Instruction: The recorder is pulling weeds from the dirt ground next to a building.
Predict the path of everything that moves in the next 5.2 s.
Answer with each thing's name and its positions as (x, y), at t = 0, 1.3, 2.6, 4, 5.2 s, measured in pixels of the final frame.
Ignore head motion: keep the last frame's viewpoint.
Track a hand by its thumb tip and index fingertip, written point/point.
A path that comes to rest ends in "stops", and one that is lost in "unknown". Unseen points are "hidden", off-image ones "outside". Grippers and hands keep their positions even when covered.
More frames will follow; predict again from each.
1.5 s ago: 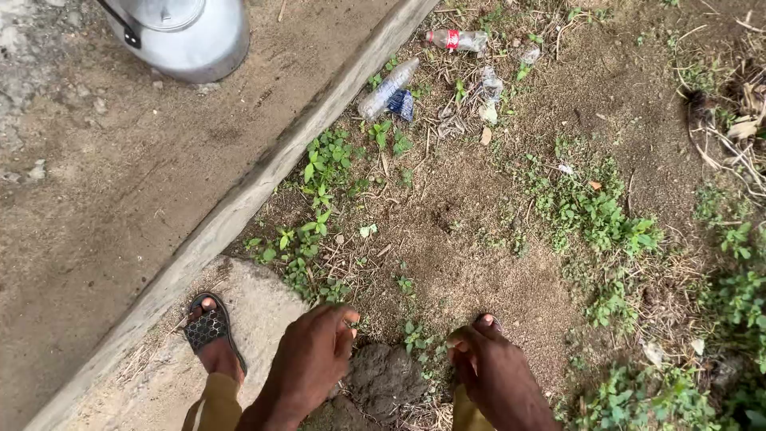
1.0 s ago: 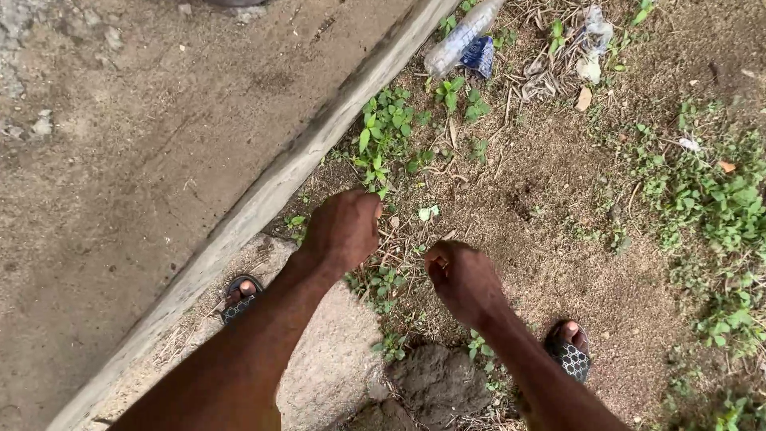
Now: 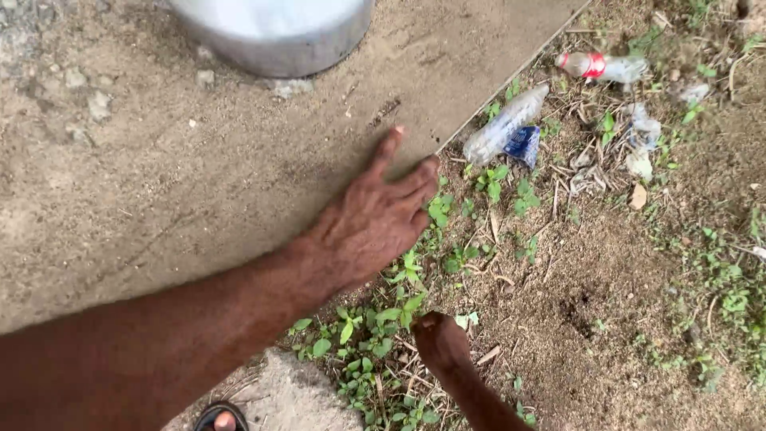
weed with long pointed leaves: (401, 314) hidden (408, 372) outside outside
left hand: (398, 241)/(429, 206) (405, 203)/(380, 213) (391, 345)/(381, 360) (378, 332)/(376, 338) (423, 308)/(423, 304)
right hand: (415, 324)/(414, 324) (411, 293)/(415, 300) (424, 361)/(418, 366) outside (467, 365)/(466, 359)

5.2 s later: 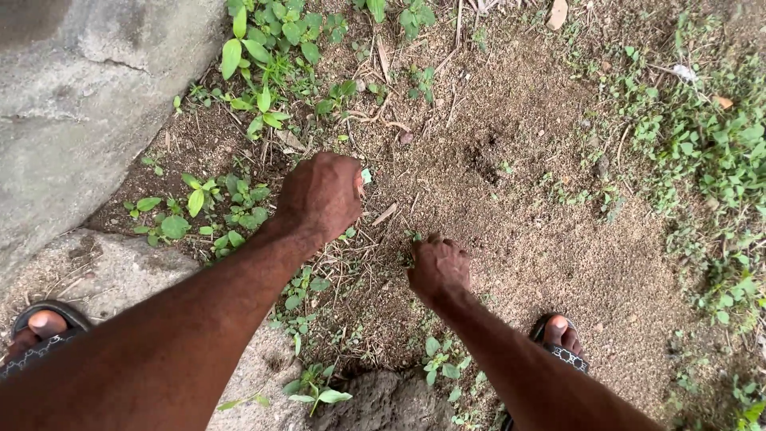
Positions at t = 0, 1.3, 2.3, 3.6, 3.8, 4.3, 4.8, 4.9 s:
leafy dark green weed: (245, 204) (245, 204) hidden (262, 194) (259, 194) (251, 193) (242, 192) (220, 177)
left hand: (351, 198)/(351, 191) (307, 200)/(308, 196) (277, 204)/(275, 197) (254, 209)/(240, 206) (247, 215)/(244, 212) (242, 214)/(242, 224) (217, 178)/(221, 180) (198, 183)/(202, 181)
right hand: (418, 266)/(416, 259) (426, 234)/(431, 253) (420, 261)/(416, 255) (330, 234)/(325, 237) (329, 208)/(327, 211) (331, 207)/(332, 212) (334, 193)/(330, 197) (333, 195)/(332, 198)

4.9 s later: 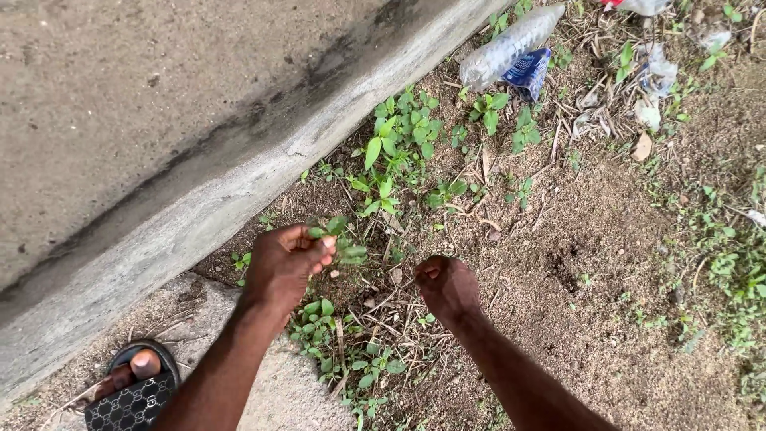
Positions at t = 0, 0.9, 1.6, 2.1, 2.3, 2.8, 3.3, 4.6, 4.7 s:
leafy dark green weed: (340, 243) (338, 242) (358, 250) (388, 268) (423, 254) (541, 264) (545, 254) stops
tiny green sprig: (396, 254) (402, 250) (433, 254) (493, 287) (503, 297) hidden hidden hidden hidden
weed with dull green oval leaves: (376, 365) (376, 365) (376, 365) (376, 365) (376, 365) (376, 365) (376, 365) (359, 364) (367, 331)
left hand: (327, 247)/(329, 246) (318, 244)/(326, 249) (341, 250)/(346, 252) (365, 265)/(369, 268) (402, 251)/(404, 259) (531, 273)/(519, 225) (331, 300)/(329, 305) (284, 240)/(287, 244) (275, 251)/(279, 252)
right hand: (415, 270)/(412, 272) (403, 243)/(413, 253) (431, 258)/(426, 258) (493, 298)/(483, 294) (513, 294)/(506, 298) (558, 296)/(562, 285) (481, 315)/(478, 314) (374, 343)/(384, 345) (391, 323)/(383, 319)

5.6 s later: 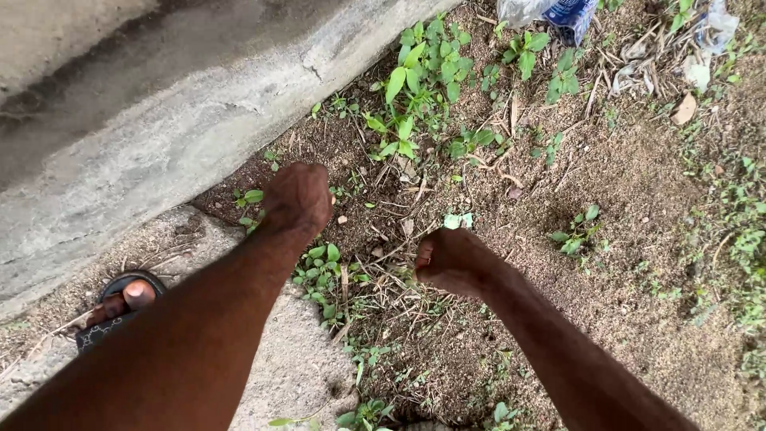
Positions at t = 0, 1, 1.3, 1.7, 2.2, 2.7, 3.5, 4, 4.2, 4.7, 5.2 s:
yellow-green seedling: hidden hidden (354, 225) (364, 249) (353, 203) hidden hidden hidden hidden hidden hidden
bushy small-leaved weed: (320, 271) (320, 271) (320, 271) (320, 271) (320, 271) (320, 271) (320, 271) (339, 274) (338, 277) (325, 274) (325, 274)
left hand: (319, 200)/(314, 194) (305, 204)/(305, 194) (348, 211)/(342, 213) (369, 227)/(363, 237) (344, 186)/(343, 189) (314, 210)/(316, 211) (306, 259)/(310, 257) (308, 280)/(315, 276) (303, 278)/(308, 277) (302, 286)/(298, 279) (309, 280)/(305, 272)
right hand: (418, 278)/(419, 275) (418, 253)/(422, 252) (425, 259)/(424, 255) (424, 288)/(423, 287) (398, 289)/(400, 288) (371, 282)/(369, 294) (351, 302)/(357, 316) (335, 291)/(354, 305) (333, 301)/(352, 310) (374, 262)/(377, 263) (363, 249)/(359, 249)

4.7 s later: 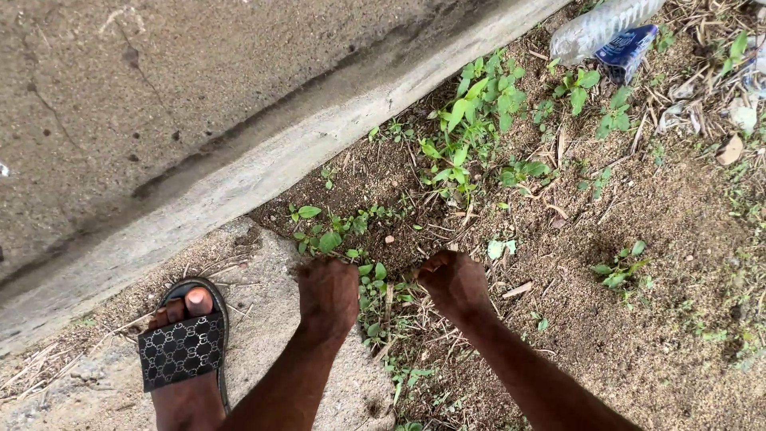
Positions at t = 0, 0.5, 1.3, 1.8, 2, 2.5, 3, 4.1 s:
left hand: (341, 295)/(338, 288) (347, 289)/(345, 282) (360, 225)/(352, 211) (363, 243)/(365, 235) (365, 233)/(365, 226) (366, 241)/(363, 231) (357, 254)/(345, 248) (373, 209)/(366, 215)
right hand: (413, 275)/(416, 276) (403, 262)/(399, 261) (405, 255)/(395, 264) (391, 266)/(392, 277) (390, 267)/(391, 276) (387, 262)/(387, 261) (414, 250)/(415, 251) (381, 257)/(388, 271)

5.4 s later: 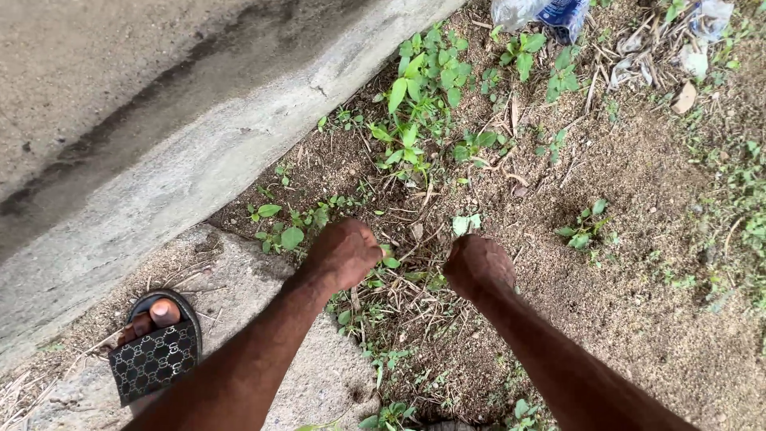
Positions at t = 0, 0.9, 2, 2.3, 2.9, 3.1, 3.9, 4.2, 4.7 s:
left hand: (378, 251)/(373, 254) (340, 280)/(332, 264) (350, 253)/(342, 256) (354, 260)/(344, 258) (347, 313)/(340, 313) (352, 323)/(344, 318) (297, 233)/(292, 223) (305, 245)/(303, 239) (342, 296)/(334, 303)
right hand: (459, 261)/(455, 266) (397, 258)/(405, 274) (392, 302)/(389, 301) (395, 312)/(397, 309) (381, 286)/(381, 292) (383, 288)/(383, 292) (361, 215)/(357, 226) (382, 197)/(389, 205) unknown

